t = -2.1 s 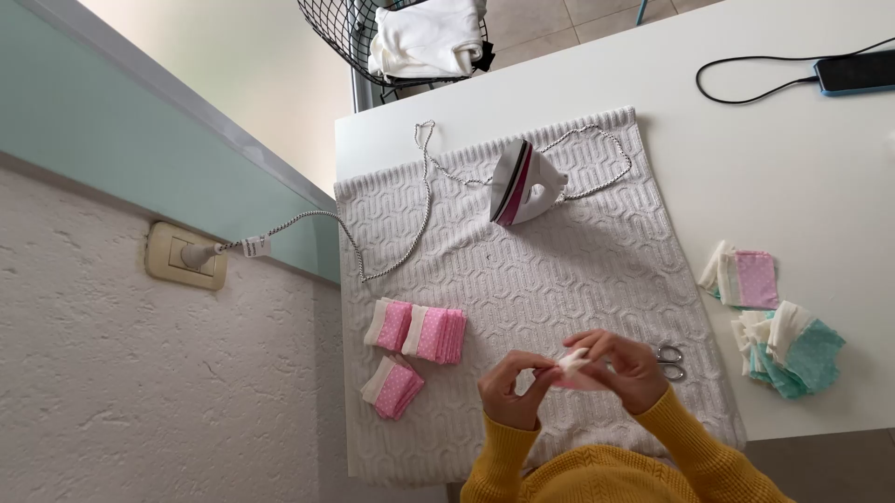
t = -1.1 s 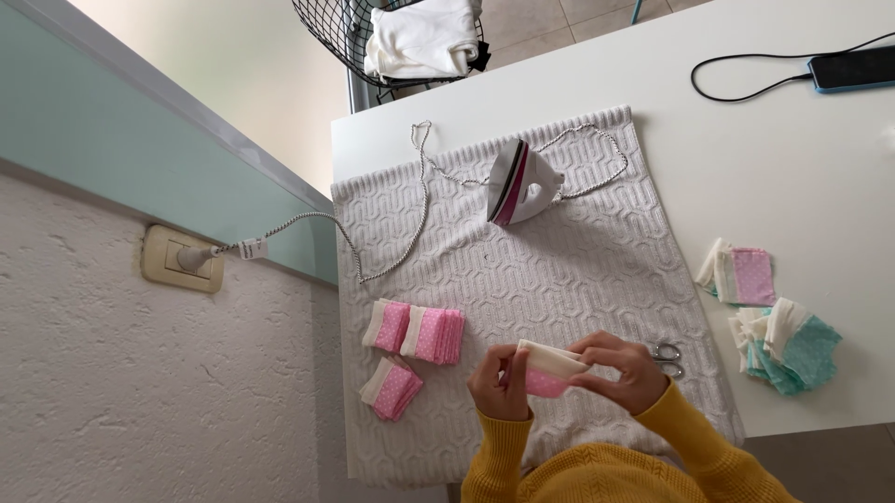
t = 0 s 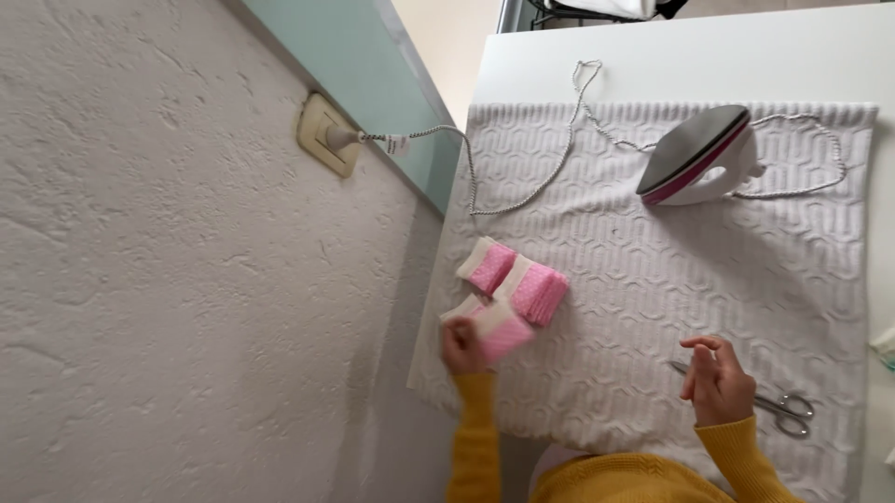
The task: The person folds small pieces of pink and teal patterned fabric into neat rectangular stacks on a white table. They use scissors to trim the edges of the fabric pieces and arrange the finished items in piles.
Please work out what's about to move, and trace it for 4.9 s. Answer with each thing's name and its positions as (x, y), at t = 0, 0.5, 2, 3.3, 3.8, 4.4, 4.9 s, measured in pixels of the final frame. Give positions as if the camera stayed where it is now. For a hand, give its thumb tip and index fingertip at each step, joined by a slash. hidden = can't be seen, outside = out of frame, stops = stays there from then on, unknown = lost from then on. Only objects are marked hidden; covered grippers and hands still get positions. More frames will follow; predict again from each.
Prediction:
pink dotted fabric pouch with white band: (499, 330) (464, 322) (477, 326) stops
pink dotted fabric pouch with white band: hidden hidden (861, 360) outside (802, 411) outside outside
metal scissors: (755, 400) (755, 400) (755, 400) (755, 400) (836, 425) outside outside
left hand: (470, 319)/(469, 324) (458, 320)/(445, 305) (766, 376)/(754, 321) (810, 378)/(805, 377) (736, 362)/(736, 351) (894, 351)/(891, 351) outside
right hand: (698, 346)/(686, 346) (706, 346)/(690, 347) (869, 372)/(874, 367) (808, 401)/(808, 388) (696, 379)/(697, 366) (893, 485)/outside outside

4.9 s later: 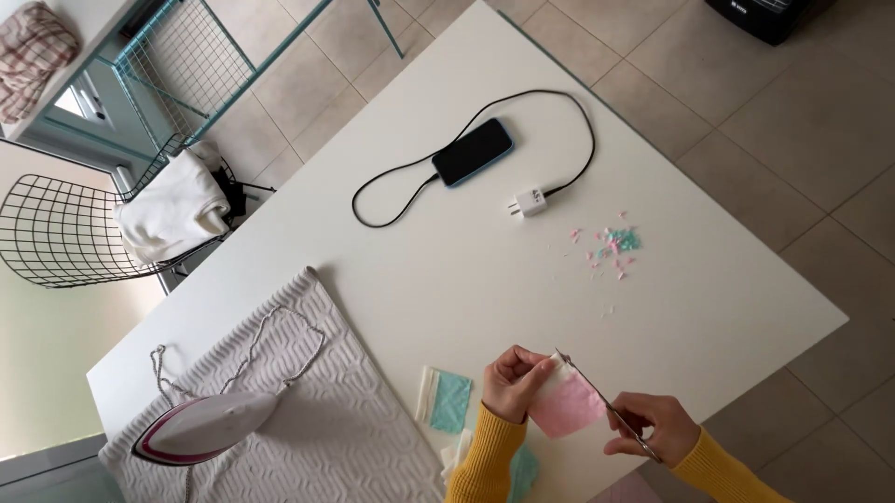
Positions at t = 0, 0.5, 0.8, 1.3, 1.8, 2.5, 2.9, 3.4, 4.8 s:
pink dotted fabric pouch with white band: (565, 398) (582, 376) (528, 394) (436, 444) (367, 479) (315, 497) outside outside outside
metal scissors: (608, 405) (633, 375) (638, 355) (430, 406) (413, 409) stops
left hand: (545, 361)/(542, 361) (561, 342)/(558, 343) (507, 363)/(506, 354) (403, 448)/(391, 439) (334, 499)/(350, 467) outside outside outside outside
right hand: (605, 449)/(621, 426) (619, 409)/(635, 407) (622, 397)/(629, 381) (469, 418)/(453, 409) (391, 479)/(398, 454) outside/(334, 497) outside outside (403, 500)/outside

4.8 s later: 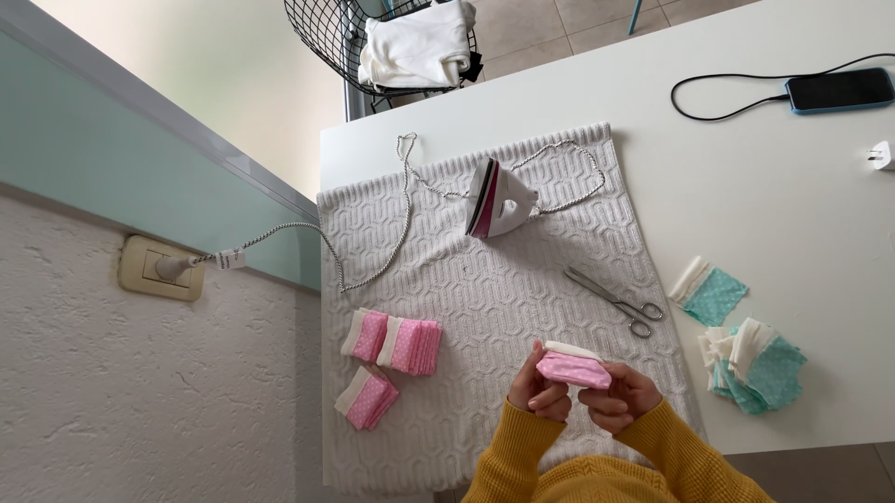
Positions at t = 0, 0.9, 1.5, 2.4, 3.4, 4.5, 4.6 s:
pink dotted fabric pouch with white band: (573, 366) (574, 378) (565, 369) (582, 405) (594, 364) (652, 366) (681, 352)
metal scissors: (617, 302) (617, 302) (617, 302) (617, 302) (608, 302) (736, 362) (770, 352)
left hand: (533, 344)/(560, 365) (539, 363)/(565, 365) (540, 360)/(542, 348) (563, 367)/(578, 374) (574, 363)/(571, 362) (645, 349)/(645, 344) (671, 338)/(671, 331)
right hand: (606, 364)/(590, 378) (607, 353)/(581, 368) (584, 383)/(574, 378) (591, 386)/(589, 373) (620, 321)/(629, 299) (684, 353)/(689, 336) (715, 339)/(722, 325)

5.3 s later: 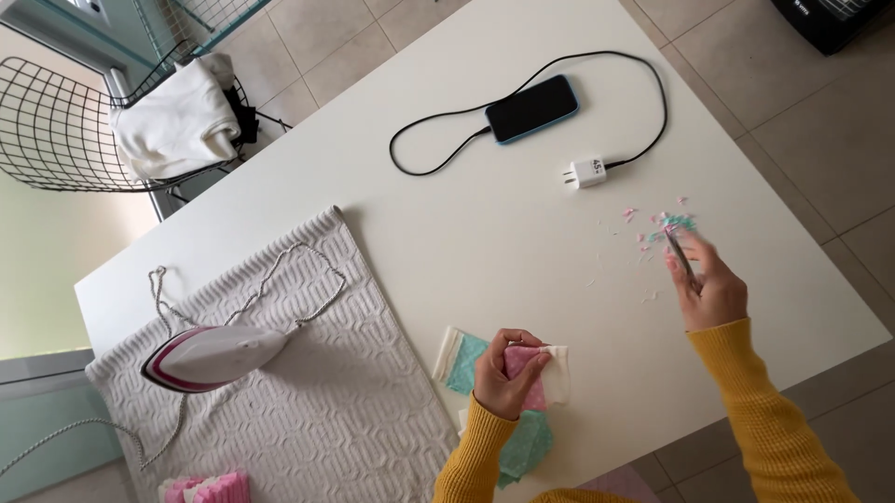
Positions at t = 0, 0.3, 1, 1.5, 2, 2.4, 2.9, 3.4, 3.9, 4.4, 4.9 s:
pink dotted fabric pouch with white band: (537, 374) (524, 370) outside outside outside outside outside outside outside outside outside
metal scissors: (681, 260) (579, 300) (400, 400) stops
teal dotted fabric pouch with white band: (460, 361) (460, 361) (460, 361) (460, 361) (460, 361) (460, 361) (460, 361) (460, 361) (460, 361) (460, 361) (495, 318)
left hand: (544, 358)/(533, 345) (520, 368)/(513, 348) (317, 496)/(300, 488) (316, 496)/(318, 486) outside outside outside outside outside (233, 495)/(189, 500) outside
right hand: (666, 265)/(676, 249) (596, 322)/(594, 307) (376, 472)/(368, 445) outside outside (346, 501)/(348, 489) (316, 496)/(318, 481) (308, 485)/(322, 477) (329, 487)/(340, 473) (397, 432)/(404, 417) (515, 299)/(524, 282)

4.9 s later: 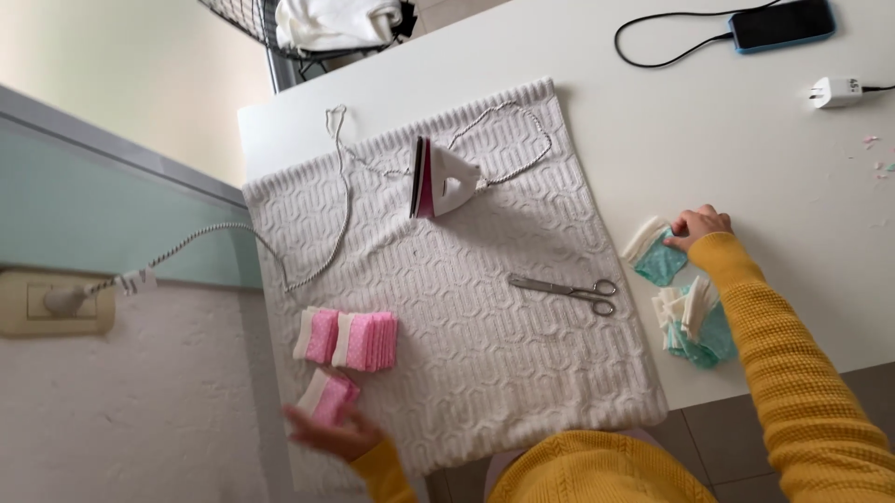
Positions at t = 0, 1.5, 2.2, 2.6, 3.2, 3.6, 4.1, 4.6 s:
teal dotted fabric pouch with white band: (654, 253) (527, 336) (509, 375) (529, 369) (523, 366) (536, 361) (545, 376) (552, 417)
left hand: (353, 413)/(307, 411) (530, 359)/(512, 345) (501, 355)/(489, 372) (515, 356)/(508, 353) (487, 359)/(507, 362) (497, 362)/(512, 369) (498, 365)/(525, 372) (516, 390)/(519, 379)
right hand: (668, 244)/(680, 228) (541, 358)/(542, 353) (519, 378)/(521, 377) (525, 360)/(535, 348) (549, 356)/(527, 350) (559, 333)/(550, 351) (562, 339)/(549, 354) (564, 381)/(559, 400)

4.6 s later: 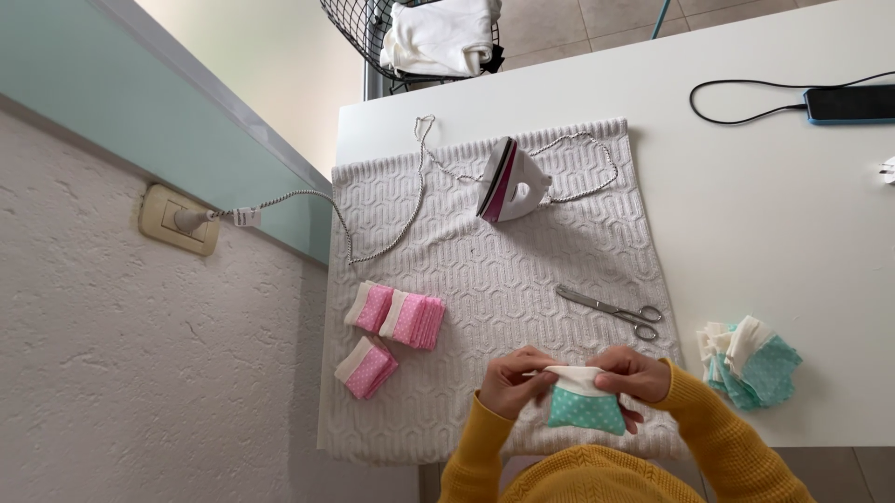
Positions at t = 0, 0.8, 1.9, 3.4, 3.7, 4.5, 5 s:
teal dotted fabric pouch with white band: (585, 401) (554, 379) (432, 396) (381, 370) stops
teal fabric pouch with white band: (762, 356) (762, 356) (762, 356) (762, 356) (781, 360) (715, 342) (689, 331)
left hand: (550, 377)/(555, 368) (535, 351)/(532, 352) (414, 389)/(408, 396) unknown
right hand: (599, 376)/(590, 396) (571, 410)/(572, 393) (438, 371)/(445, 362) (796, 349)/(806, 333) (788, 352)/(792, 348) (711, 369)/(716, 355) (852, 314)/(857, 313)

